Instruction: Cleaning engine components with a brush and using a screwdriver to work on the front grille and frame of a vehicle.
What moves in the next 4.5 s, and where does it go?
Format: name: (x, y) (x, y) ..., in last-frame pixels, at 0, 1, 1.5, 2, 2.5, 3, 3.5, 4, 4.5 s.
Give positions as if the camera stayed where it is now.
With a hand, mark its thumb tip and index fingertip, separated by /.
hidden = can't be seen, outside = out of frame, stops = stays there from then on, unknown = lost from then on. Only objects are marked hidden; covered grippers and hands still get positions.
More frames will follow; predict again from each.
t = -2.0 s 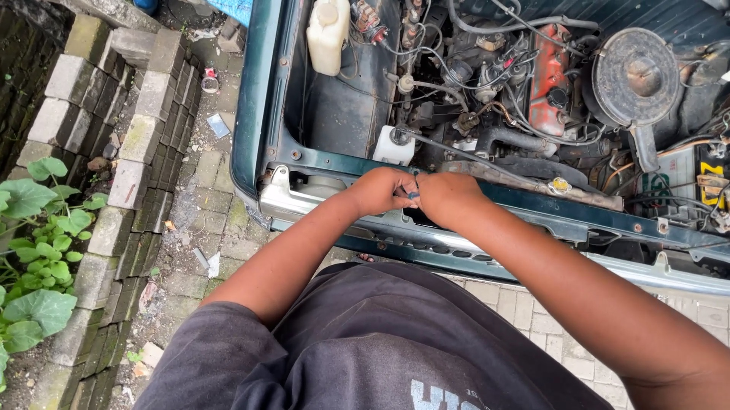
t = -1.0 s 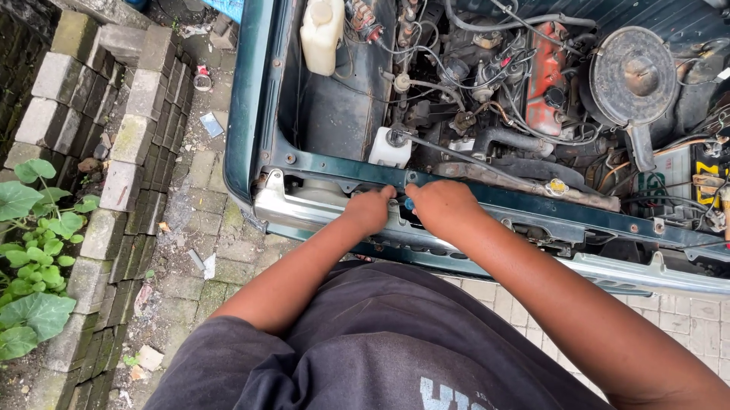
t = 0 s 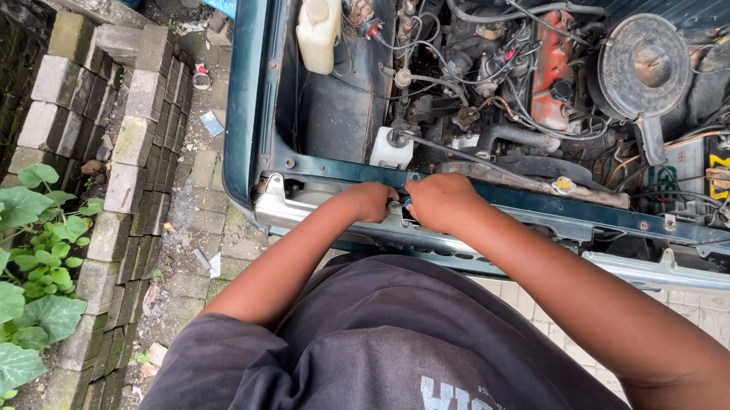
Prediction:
left hand: (389, 210)/(396, 198) (414, 210)/(418, 205) (419, 209)/(418, 199) (411, 207)/(412, 202) (417, 211)/(414, 208) (414, 203)/(409, 203) (413, 207)/(403, 210) (412, 210)/(399, 211) (413, 210)/(413, 205)
right hand: (412, 205)/(412, 182) (401, 200)/(418, 201) (409, 205)/(434, 212) (403, 199)/(430, 208) (407, 202)/(432, 211) (402, 199)/(420, 197) (406, 195)/(420, 193) (402, 205)/(421, 204) (405, 210)/(421, 202)

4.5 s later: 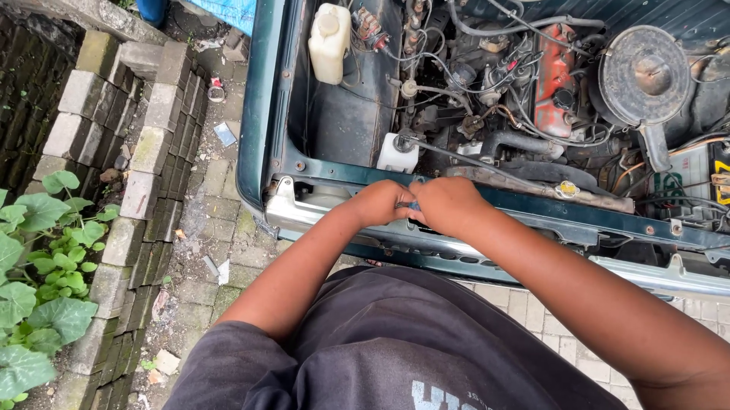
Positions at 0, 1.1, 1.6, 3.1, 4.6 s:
blue-handled screwdriver: (414, 206) (411, 207) (416, 211) (484, 294) (360, 248)
left hand: (418, 211)/(418, 207) (418, 215)/(418, 204) (383, 256)/(386, 229) (389, 284)/(405, 251) (272, 211)/(238, 168)
right hand: (410, 211)/(426, 205) (416, 212)/(434, 218) (419, 219)/(436, 224) (492, 300)/(484, 286) (362, 253)/(362, 238)

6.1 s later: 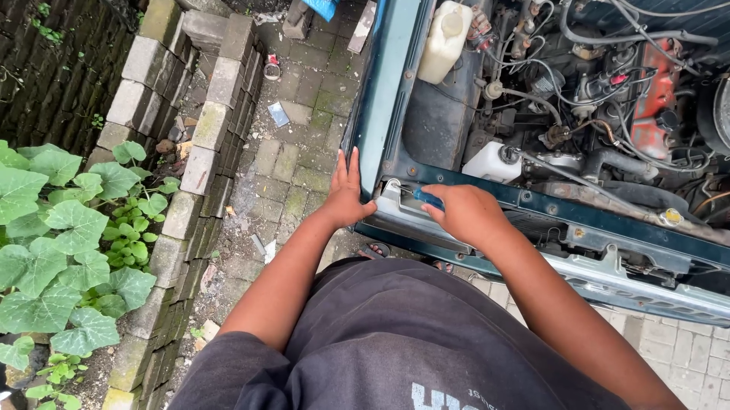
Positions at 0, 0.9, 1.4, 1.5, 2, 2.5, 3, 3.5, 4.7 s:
right hand: (427, 208)/(426, 188) (401, 178)/(421, 177) (404, 167)/(427, 171) (409, 165)/(432, 167) (404, 169)/(425, 171) (413, 149)/(418, 175) (398, 180)/(409, 170) (405, 175)/(425, 178) (413, 167)/(428, 177)

